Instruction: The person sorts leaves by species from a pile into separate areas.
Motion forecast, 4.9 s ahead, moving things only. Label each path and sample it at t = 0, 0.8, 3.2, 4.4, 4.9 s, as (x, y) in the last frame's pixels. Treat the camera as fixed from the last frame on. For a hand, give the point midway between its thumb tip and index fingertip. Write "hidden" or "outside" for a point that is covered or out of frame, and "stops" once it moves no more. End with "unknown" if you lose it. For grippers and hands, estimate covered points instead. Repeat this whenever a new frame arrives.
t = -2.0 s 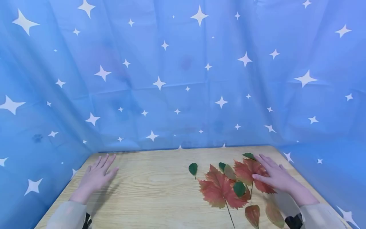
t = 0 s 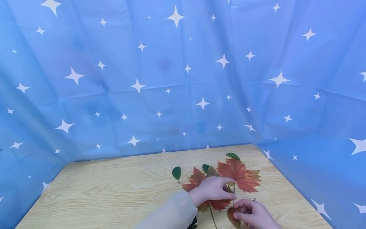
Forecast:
small red-brown leaf: (228, 189) (230, 195) (106, 180) (106, 181) (105, 182)
small red-brown leaf: (234, 217) (235, 218) (233, 213) (230, 201) (207, 183)
left hand: (241, 190) (236, 193) (110, 178) (109, 182) (109, 182)
right hand: (238, 211) (239, 214) (237, 212) (234, 195) (207, 178)

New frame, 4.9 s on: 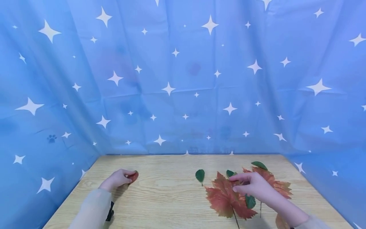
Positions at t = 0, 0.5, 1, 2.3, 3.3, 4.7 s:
small red-brown leaf: (235, 188) (205, 178) (185, 171) (148, 173) (143, 178) (142, 176)
right hand: (234, 184) (208, 173) (188, 166) (153, 170) (148, 179) (148, 171)

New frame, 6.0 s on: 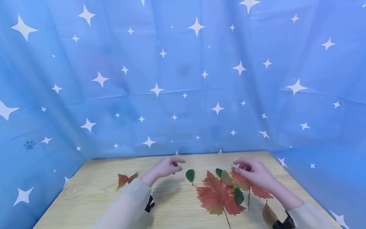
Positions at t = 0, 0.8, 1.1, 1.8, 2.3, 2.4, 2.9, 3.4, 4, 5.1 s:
small red leaf with tan underside: (226, 178) (226, 178) hidden hidden hidden hidden (223, 174) (221, 171) (218, 170) (190, 168)
small red leaf with tan underside: (269, 215) (269, 215) (272, 216) (269, 211) (269, 205) (269, 200) (265, 200) (260, 200) stops
left hand: (188, 166) (232, 173) (238, 177) (236, 186) (231, 182) (231, 181) (229, 171) (229, 170) (224, 169) (196, 165)
right hand: (238, 167) (275, 203) (276, 208) (278, 217) (277, 209) (277, 206) (272, 197) (264, 193) (262, 196) (261, 196)

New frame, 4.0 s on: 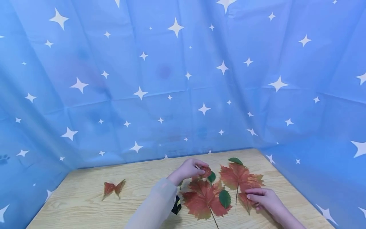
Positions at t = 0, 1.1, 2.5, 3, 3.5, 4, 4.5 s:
small red leaf with tan underside: (205, 172) (177, 171) (136, 181) (137, 185) stops
small red leaf with tan underside: (246, 200) (245, 201) (245, 201) (246, 201) (243, 193) (217, 177) (198, 156)
left hand: (212, 170) (183, 168) (141, 179) (141, 186) stops
right hand: (250, 195) (250, 196) (250, 195) (250, 196) (246, 188) (220, 169) (202, 150)

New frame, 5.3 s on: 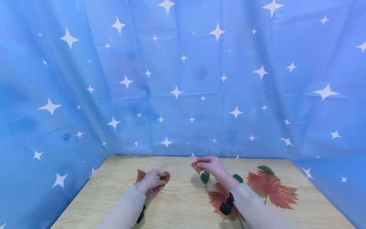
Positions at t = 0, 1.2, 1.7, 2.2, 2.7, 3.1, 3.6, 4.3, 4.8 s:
small red leaf with tan underside: (197, 167) (180, 180) (177, 179) (176, 179) (176, 179) (175, 178) (178, 178) stops
left hand: (171, 179) (171, 179) (170, 179) (171, 179) (171, 179) (171, 175) (172, 171) (197, 166) (212, 168)
right hand: (202, 162) (184, 177) (183, 179) (182, 179) (181, 178) (180, 176) (184, 172) (219, 165) (248, 182)

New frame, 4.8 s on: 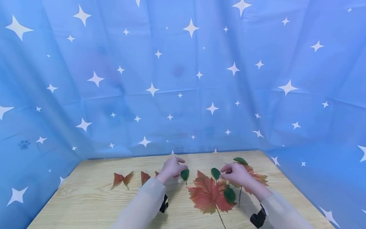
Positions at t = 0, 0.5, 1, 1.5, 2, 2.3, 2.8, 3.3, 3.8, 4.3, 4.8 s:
small green leaf: (185, 174) (186, 174) (186, 173) (187, 173) (186, 171) (185, 169) (185, 164) (187, 168) (181, 177) (176, 184) (161, 190)
left hand: (191, 165) (190, 168) (191, 171) (193, 172) (193, 171) (192, 169) (192, 163) (193, 167) (187, 175) (183, 182) (168, 188)
right hand: (224, 175) (232, 188) (232, 195) stops

